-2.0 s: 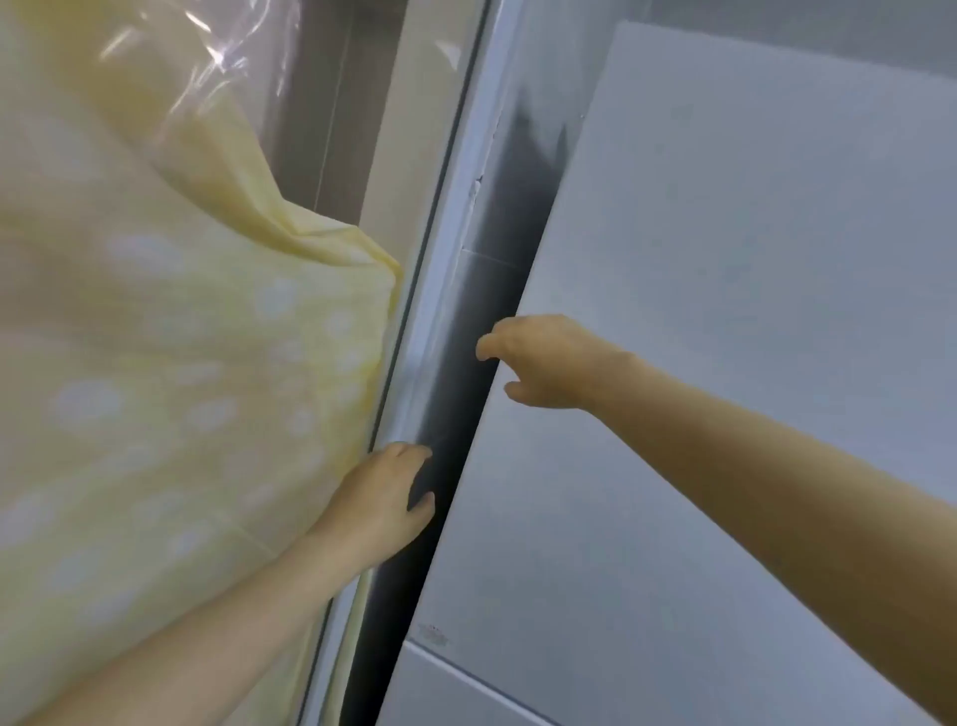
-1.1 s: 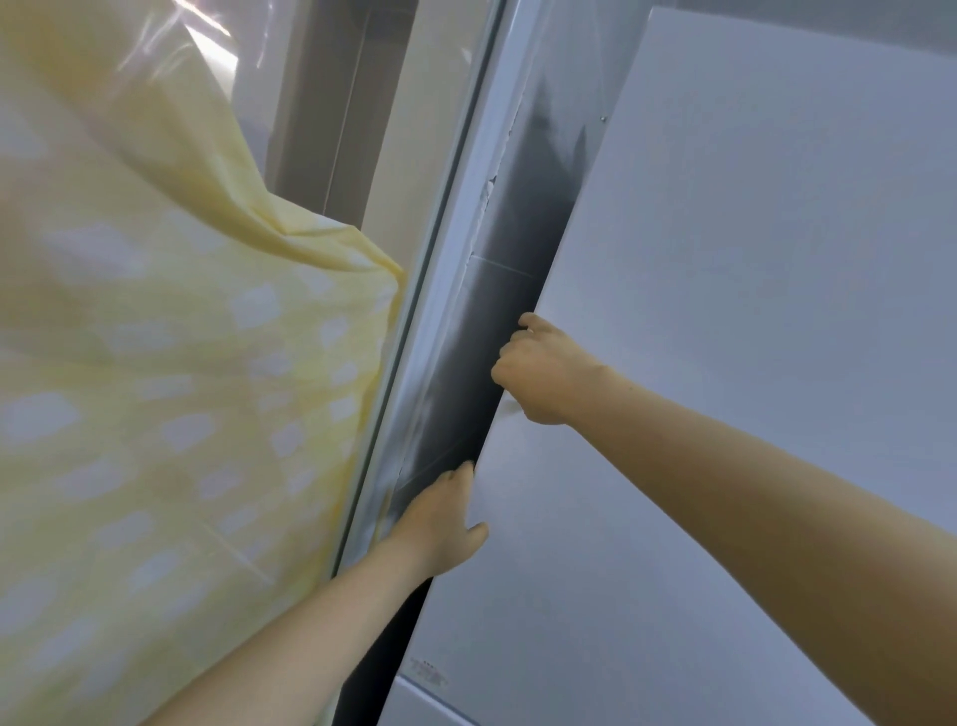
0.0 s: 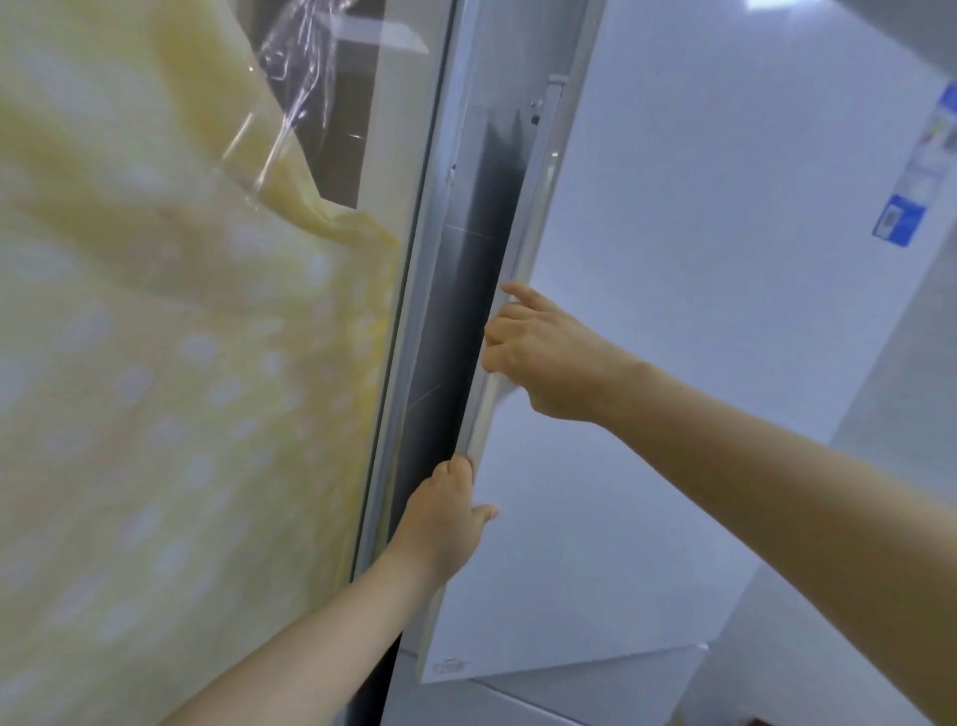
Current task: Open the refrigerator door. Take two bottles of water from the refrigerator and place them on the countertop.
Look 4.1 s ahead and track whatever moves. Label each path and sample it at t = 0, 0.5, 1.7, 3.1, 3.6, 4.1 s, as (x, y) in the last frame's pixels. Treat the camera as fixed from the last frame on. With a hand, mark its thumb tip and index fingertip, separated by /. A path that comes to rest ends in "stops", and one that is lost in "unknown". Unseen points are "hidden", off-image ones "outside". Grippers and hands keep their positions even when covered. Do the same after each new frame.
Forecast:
white upper refrigerator door: (688, 329) (827, 380) (904, 529) (907, 454) outside outside
left hand: (495, 495)/(475, 486) (647, 683)/(614, 679) outside outside (833, 723)/(824, 635) (595, 531)/(602, 486)
right hand: (518, 357)/(484, 361) (711, 519)/(657, 489) outside outside outside (687, 547)/(690, 497)

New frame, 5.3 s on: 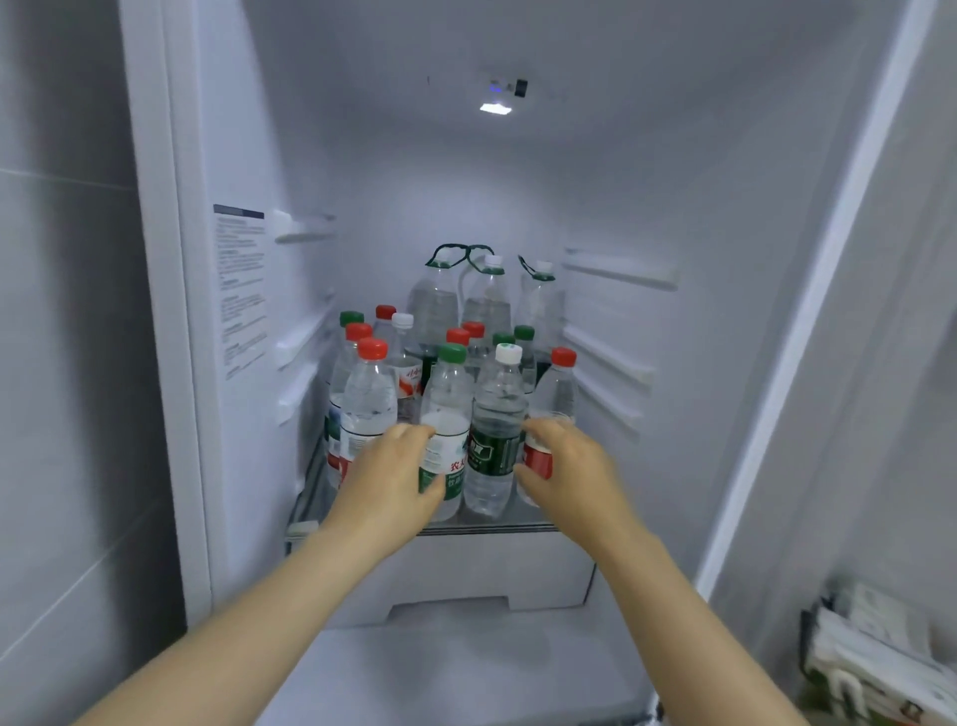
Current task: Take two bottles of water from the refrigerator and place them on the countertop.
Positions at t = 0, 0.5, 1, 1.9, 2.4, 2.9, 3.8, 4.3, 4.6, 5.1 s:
green-capped water bottle with white and green label: (446, 431) (446, 431) (446, 424) (467, 440) (594, 491) outside hidden hidden hidden hidden
white-capped water bottle with dark green label: (496, 431) (496, 431) (497, 426) (555, 450) (759, 532) hidden hidden hidden hidden hidden
left hand: (446, 470)/(440, 429) (455, 435)/(417, 377) (466, 446)/(429, 401) (488, 475)/(467, 423) (613, 552)/(601, 468) unknown
right hand: (516, 463)/(516, 423) (504, 429)/(519, 391) (479, 444)/(496, 405) (522, 473)/(551, 437) (690, 571)/(724, 530) unknown

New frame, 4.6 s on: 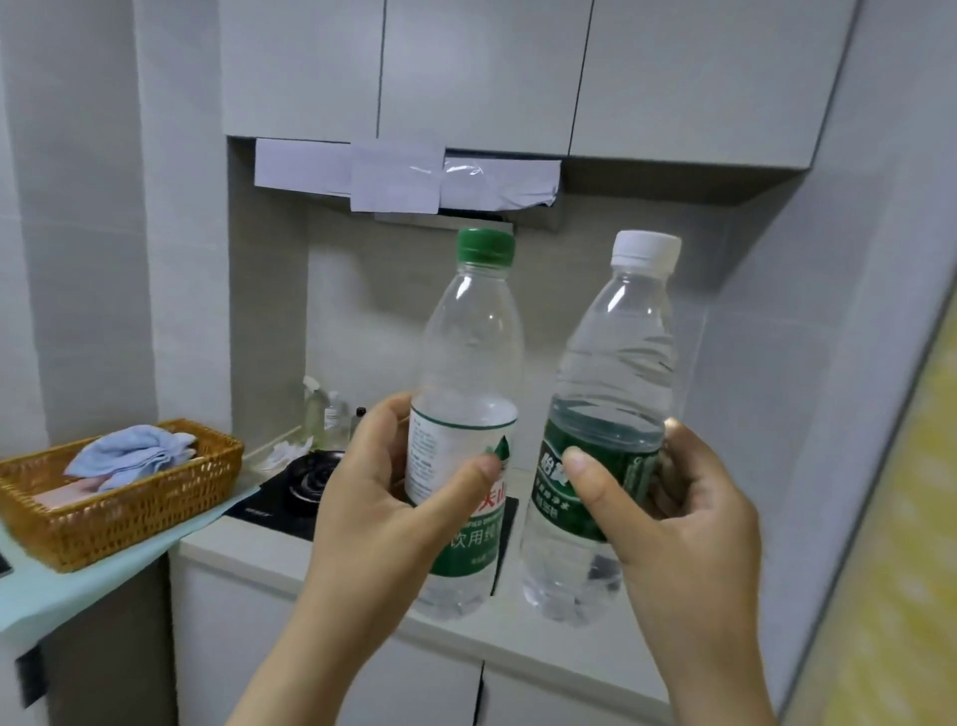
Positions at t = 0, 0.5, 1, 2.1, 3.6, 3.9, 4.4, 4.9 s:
green-capped water bottle with white and green label: (465, 424) (611, 399) (563, 355) (613, 344) (602, 410) (602, 426) stops
white-capped water bottle with dark green label: (603, 430) (692, 407) (607, 357) (643, 350) (625, 421) (624, 433) (627, 441) (629, 446)
left hand: (496, 479)/(461, 409) (614, 450)/(584, 405) (583, 402)/(574, 377) (619, 384)/(610, 368) (601, 470)/(594, 454) (601, 485)/(594, 471) stops
right hand: (570, 466)/(597, 429) (662, 454)/(686, 422) (619, 413)/(644, 386) (647, 395)/(663, 378) (627, 481)/(641, 474) (628, 493)/(639, 485) (632, 489)/(648, 486) (633, 494)/(649, 491)

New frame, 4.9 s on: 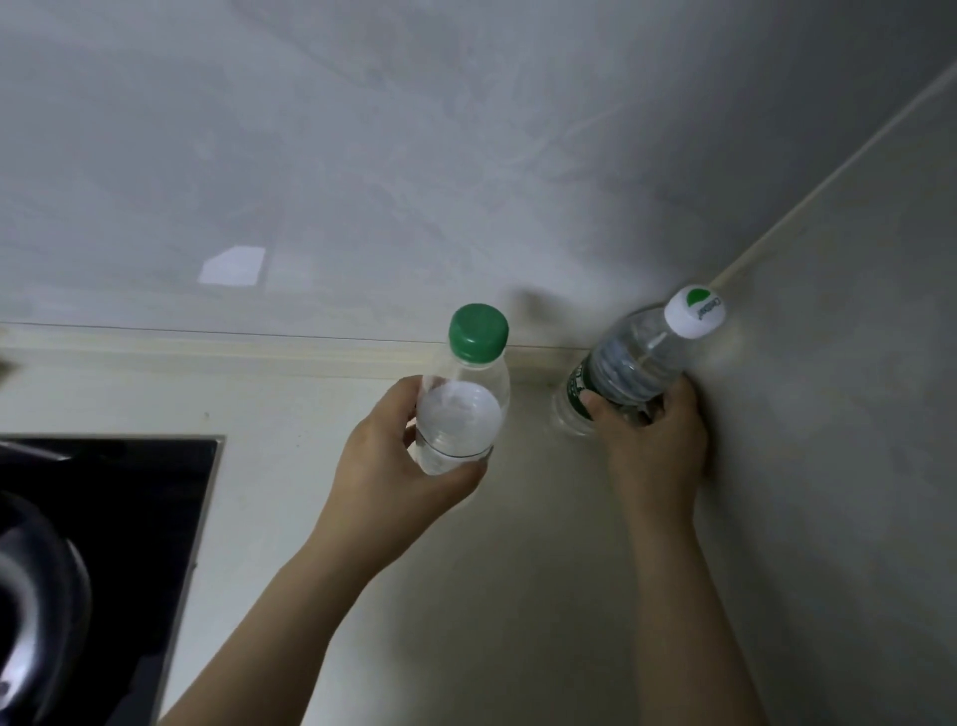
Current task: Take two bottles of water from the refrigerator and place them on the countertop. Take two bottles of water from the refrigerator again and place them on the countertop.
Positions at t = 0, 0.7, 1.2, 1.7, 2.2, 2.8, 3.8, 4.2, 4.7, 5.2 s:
green-capped water bottle with white and green label: (461, 412) (574, 410) (590, 396) (547, 476) (547, 476) (547, 476) hidden hidden hidden hidden
white-capped water bottle with dark green label: (628, 367) (680, 409) (680, 409) (680, 409) (680, 409) (680, 409) hidden hidden hidden hidden
left hand: (486, 461)/(464, 401) (554, 421)/(531, 359) (569, 402)/(544, 342) (486, 448)/(459, 364) outside unknown
right hand: (580, 396)/(632, 367) (596, 566)/(607, 515) (598, 589)/(609, 533) (601, 579)/(614, 509) outside/(280, 637) unknown

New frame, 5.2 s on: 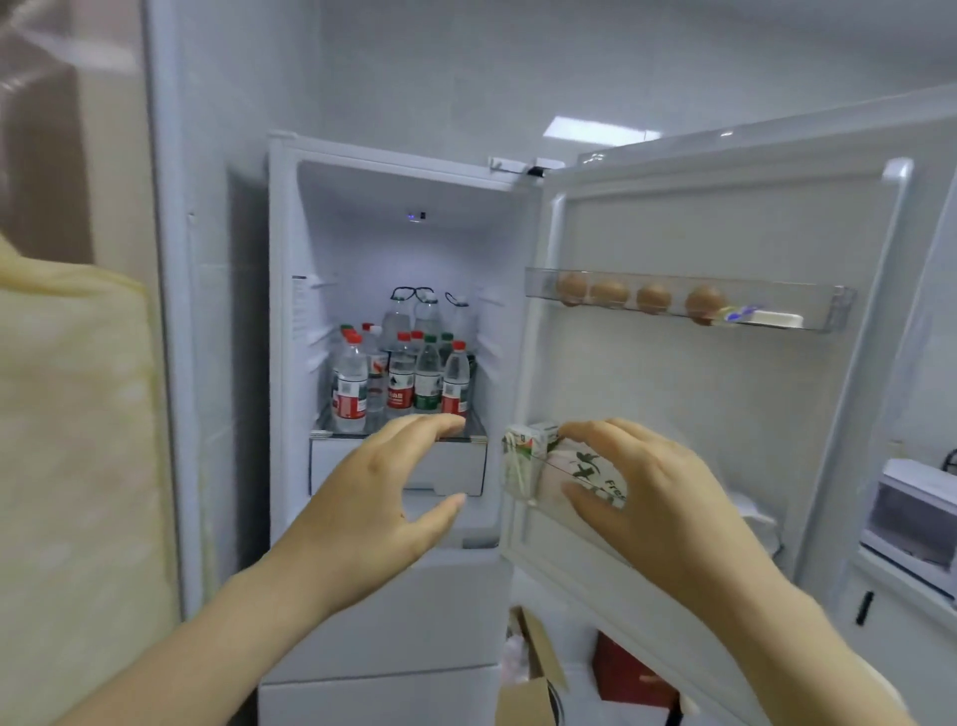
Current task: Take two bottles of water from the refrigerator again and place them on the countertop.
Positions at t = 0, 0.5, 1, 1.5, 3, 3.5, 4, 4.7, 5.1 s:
red-capped water bottle with red and white label: (350, 385) (350, 385) (350, 385) (350, 385) (353, 381) (353, 383) (353, 382) (364, 383) (391, 393)
left hand: (466, 493)/(471, 410) (359, 434)/(364, 377) (380, 406)/(383, 365) (365, 395)/(366, 363) (368, 390)/(346, 356) (367, 393)/(350, 363) (367, 393)/(350, 361) (376, 390)/(363, 357) (398, 408)/(389, 374)
right hand: (571, 489)/(560, 434) (425, 422)/(426, 380) (437, 407)/(437, 380) (413, 401)/(413, 379) (425, 389)/(430, 373) (448, 382)/(466, 370) (439, 387)/(457, 378) (421, 389)/(433, 376) (427, 405)/(442, 392)

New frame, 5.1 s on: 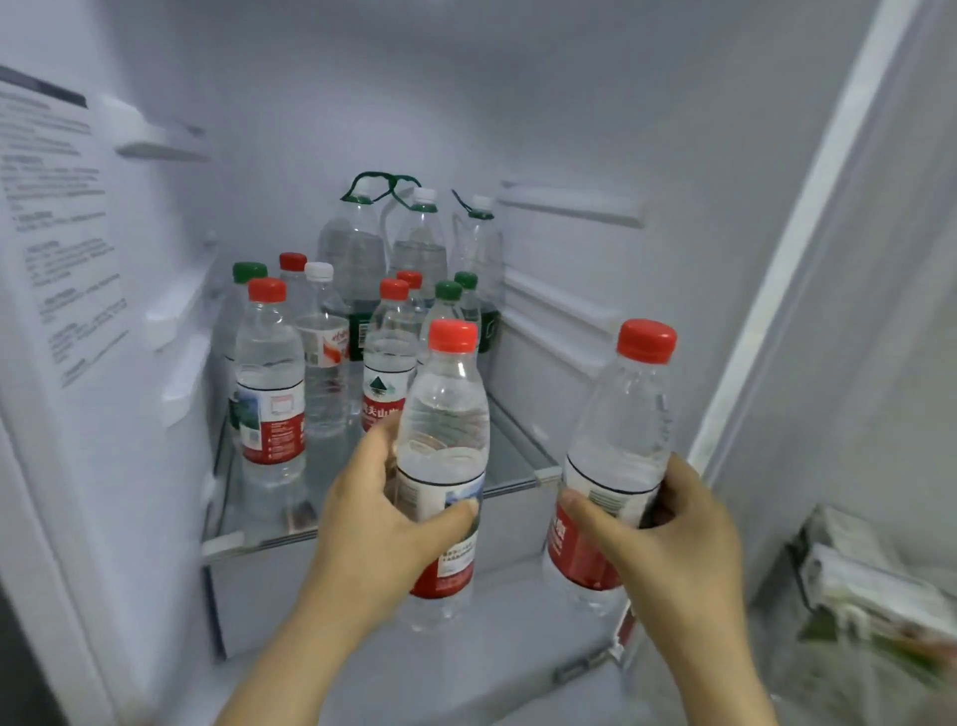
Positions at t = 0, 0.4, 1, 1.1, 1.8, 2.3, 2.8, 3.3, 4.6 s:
red-capped water bottle with red and white label: (443, 473) (706, 544) outside hidden hidden hidden hidden hidden hidden
red-capped water bottle with red and white label: (612, 467) (891, 578) hidden hidden hidden hidden hidden hidden hidden
left hand: (477, 519)/(443, 433) (736, 599)/(720, 489) outside unknown
right hand: (564, 510)/(600, 470) (811, 618)/(872, 569) unknown

